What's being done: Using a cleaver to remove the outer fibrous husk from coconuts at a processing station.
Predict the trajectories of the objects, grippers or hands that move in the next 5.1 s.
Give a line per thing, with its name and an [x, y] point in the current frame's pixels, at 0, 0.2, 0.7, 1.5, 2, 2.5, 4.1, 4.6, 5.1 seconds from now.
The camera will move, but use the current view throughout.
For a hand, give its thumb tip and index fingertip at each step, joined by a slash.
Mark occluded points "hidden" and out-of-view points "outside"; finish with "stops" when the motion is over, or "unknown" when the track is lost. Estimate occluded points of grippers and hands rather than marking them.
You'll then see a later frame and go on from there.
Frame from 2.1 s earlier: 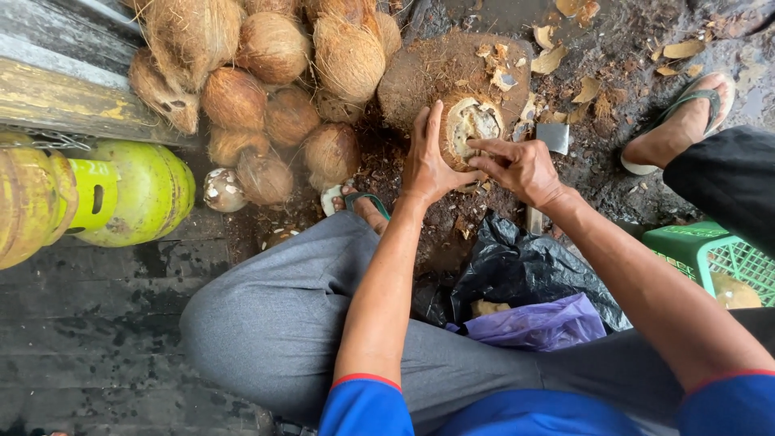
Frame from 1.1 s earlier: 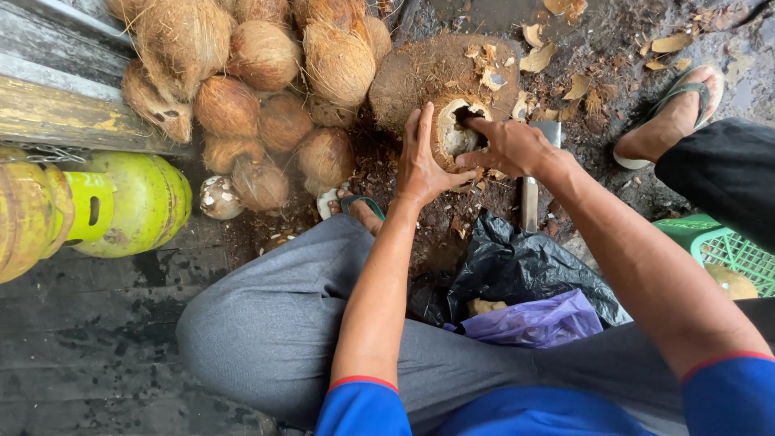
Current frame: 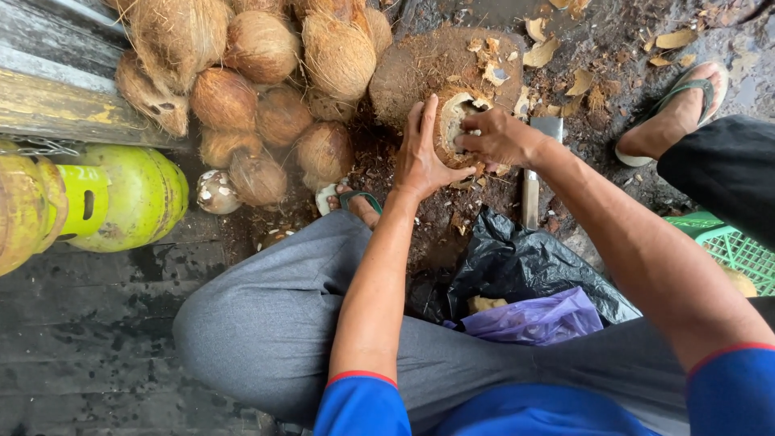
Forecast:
opened coconut with white flesh: [463, 126] [462, 127] [465, 126] [465, 123] [466, 123] [466, 123] hidden [171, 254] [211, 235]
right hand: [459, 138]/[456, 132] [468, 143]/[466, 150] [466, 138]/[469, 153] [453, 140]/[462, 144] [460, 146]/[471, 163] [458, 144]/[468, 158] unknown

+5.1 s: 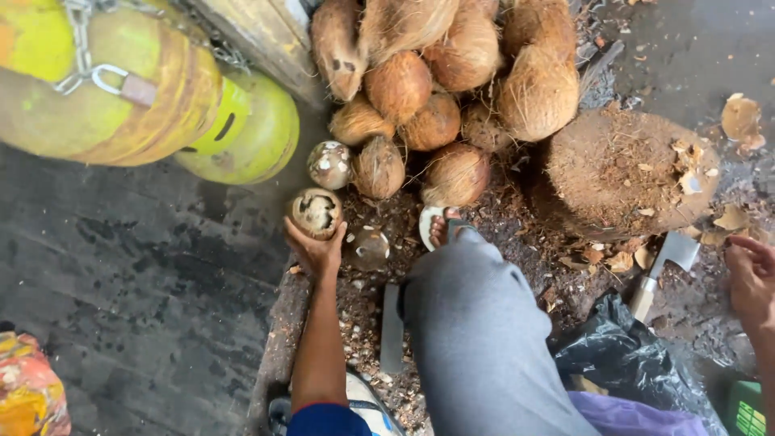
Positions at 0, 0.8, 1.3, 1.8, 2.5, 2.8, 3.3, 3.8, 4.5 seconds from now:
opened coconut with white flesh: [315, 214] [341, 210] stops
brown fibrous coconut: [379, 167] [388, 158] [392, 170] [465, 36] [568, 165] [565, 163] [584, 171] [587, 164] [598, 181]
wooden-handled cleaver: [650, 282] [662, 274] [689, 268] [626, 206] [703, 244] [700, 259] [676, 252] [645, 234] [646, 238]
left hand: [341, 226]/[282, 219] [418, 167]/[367, 163] [421, 179]/[374, 163] [505, 73]/[410, 10] [606, 173]/[531, 130] [589, 173]/[532, 153] [588, 207]/[560, 139] [605, 188]/[577, 136] [621, 170]/[577, 140]
right hand: [732, 253]/[735, 236] [646, 282]/[675, 286] [666, 254]/[677, 253] [613, 187]/[604, 183] [693, 216]/[682, 218] [695, 247]/[673, 255] [668, 242]/[672, 240] [636, 235]/[635, 243] [628, 239]/[625, 248]

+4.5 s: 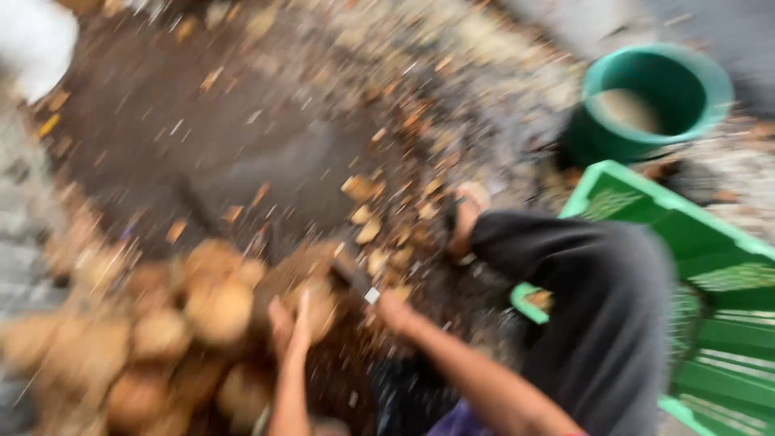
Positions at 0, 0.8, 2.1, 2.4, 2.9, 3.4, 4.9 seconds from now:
wooden-handled cleaver: [379, 300] [366, 296] [348, 277] [365, 316] [362, 294] [356, 308] [363, 302]
left hand: [303, 299]/[277, 300] [281, 292]/[289, 300] [291, 294]/[286, 294] [295, 300]/[287, 294] [291, 296]/[285, 300] [276, 296]/[284, 305] [287, 305]/[278, 329]
right hand: [370, 312]/[377, 316] [345, 303]/[356, 319] [332, 293]/[348, 312] [346, 328]/[360, 335] [336, 304]/[350, 320] [339, 315]/[352, 333] [344, 315]/[346, 325]

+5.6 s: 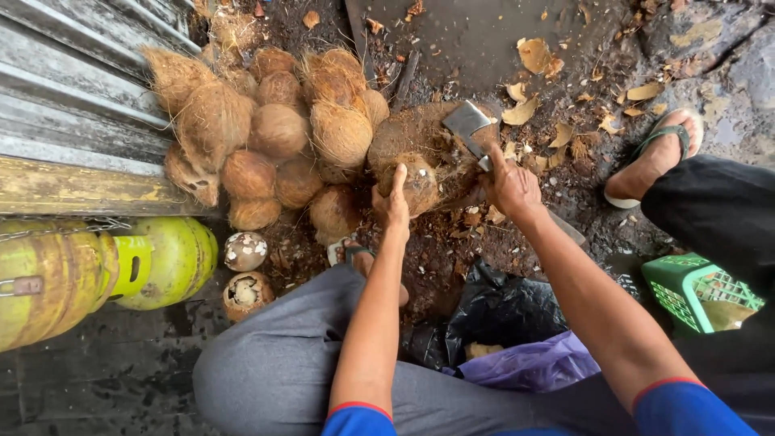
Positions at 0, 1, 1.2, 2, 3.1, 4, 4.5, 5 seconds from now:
brown fibrous coconut: [408, 184] [414, 192] [409, 193] [426, 187] [429, 187] [433, 187] [429, 186] [428, 192]
wooden-handled cleaver: [494, 170] [483, 194] [483, 194] [534, 166] [509, 197] [514, 198] [488, 210] [507, 157]
left hand: [404, 166]/[393, 183] [418, 174]/[403, 187] [432, 193]/[396, 166] [422, 163]/[412, 157] [415, 159]/[421, 167] [415, 161]/[420, 164] [415, 166]/[418, 167] [411, 171]/[416, 168]
right hand: [487, 172]/[494, 150] [508, 162]/[517, 160] unknown

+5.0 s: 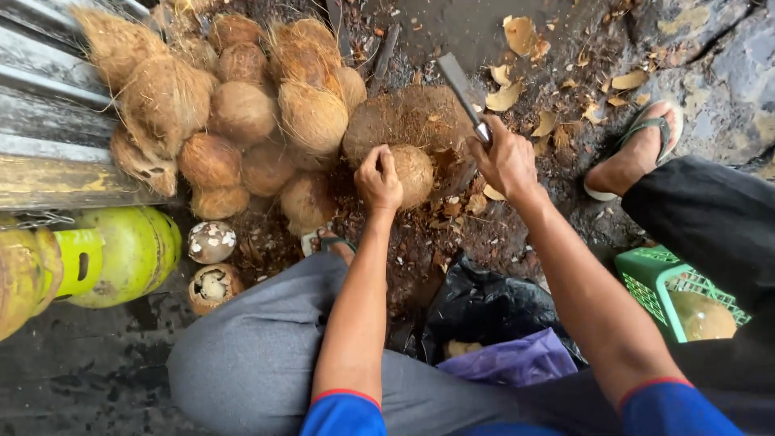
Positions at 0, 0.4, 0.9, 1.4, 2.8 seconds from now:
black plastic bag: [487, 308] [487, 308] [487, 308] [487, 308] [460, 330]
right hand: [472, 141]/[481, 134] [468, 151]/[453, 127] [476, 235]/[466, 228] [484, 285]/[476, 228] [486, 351]/[481, 302]

